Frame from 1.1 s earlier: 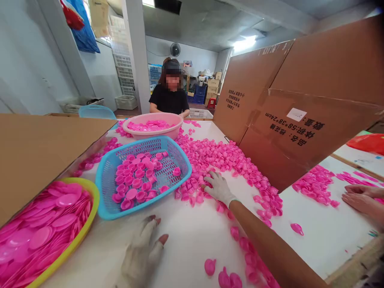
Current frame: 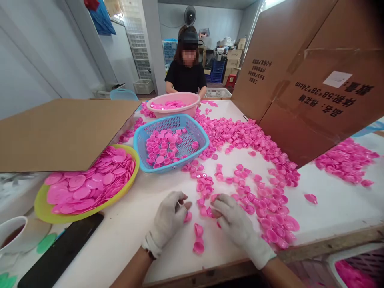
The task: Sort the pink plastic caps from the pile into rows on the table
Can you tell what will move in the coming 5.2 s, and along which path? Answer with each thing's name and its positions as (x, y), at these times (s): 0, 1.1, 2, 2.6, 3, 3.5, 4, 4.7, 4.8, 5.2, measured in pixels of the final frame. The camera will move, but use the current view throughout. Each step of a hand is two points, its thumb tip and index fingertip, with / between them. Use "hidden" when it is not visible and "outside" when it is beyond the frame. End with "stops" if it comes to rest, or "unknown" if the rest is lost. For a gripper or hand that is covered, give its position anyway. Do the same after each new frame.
pink plastic cap: hidden hidden (223, 231) (223, 230) (227, 239) (225, 249) stops
pink plastic cap: (199, 231) (199, 231) (199, 231) (194, 233) (190, 234) hidden hidden (188, 250) stops
pink plastic cap: hidden hidden hidden hidden hidden hidden (223, 204) (225, 229) stops
pink plastic cap: hidden hidden hidden hidden hidden hidden hidden (215, 193) (218, 193) (216, 206)
left hand: (187, 203)/(186, 202) (196, 198)/(200, 195) (194, 193)/(196, 191) (202, 219)/(197, 223) (188, 226)/(191, 229) (206, 248)/(199, 244) (189, 236)/(197, 236) (194, 218)/(200, 205) (193, 208)/(198, 196) (202, 184)/(201, 181)
right hand: (217, 209)/(211, 206) (204, 219)/(201, 222) (211, 201)/(208, 206) (223, 231)/(224, 222) (229, 234)/(230, 244) (227, 221)/(226, 225) (224, 208)/(220, 206) (219, 197)/(213, 191) (221, 200)/(217, 197) (218, 208)/(219, 209)

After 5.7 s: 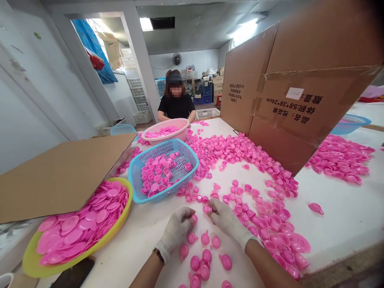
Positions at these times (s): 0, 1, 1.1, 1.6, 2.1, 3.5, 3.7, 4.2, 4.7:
pink plastic cap: hidden hidden hidden hidden hidden hidden hidden (187, 219) (180, 217)
left hand: (194, 218)/(196, 215) (186, 240)/(193, 238) (186, 240)/(192, 238) unknown
right hand: (211, 215)/(209, 212) (204, 231)/(195, 229) (205, 234)/(194, 232) (202, 219)/(200, 214) (213, 234)/(203, 229) (210, 213)/(208, 212) (206, 212)/(207, 211) (205, 207)/(202, 206) (201, 208)/(198, 205)

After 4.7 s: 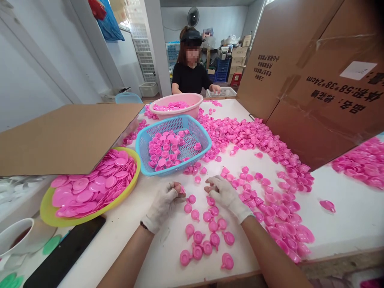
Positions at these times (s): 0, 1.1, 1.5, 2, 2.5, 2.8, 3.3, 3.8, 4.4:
pink plastic cap: hidden hidden hidden (200, 176) (205, 201) (205, 201) (205, 201) (205, 201) hidden
left hand: (181, 186)/(181, 189) (190, 179)/(191, 174) (184, 183)/(186, 179) (189, 185)/(193, 180) (202, 188)/(205, 186) (199, 185)/(201, 188) (182, 176)/(181, 184) (180, 186)/(183, 178) (179, 209)/(184, 204)
right hand: (207, 188)/(204, 185) (203, 173)/(202, 170) (206, 181)/(207, 177) (203, 177)/(198, 173) (211, 174)/(202, 168) (204, 177)/(197, 177) (210, 178)/(204, 177) (198, 189)/(192, 181) (204, 215)/(193, 200)

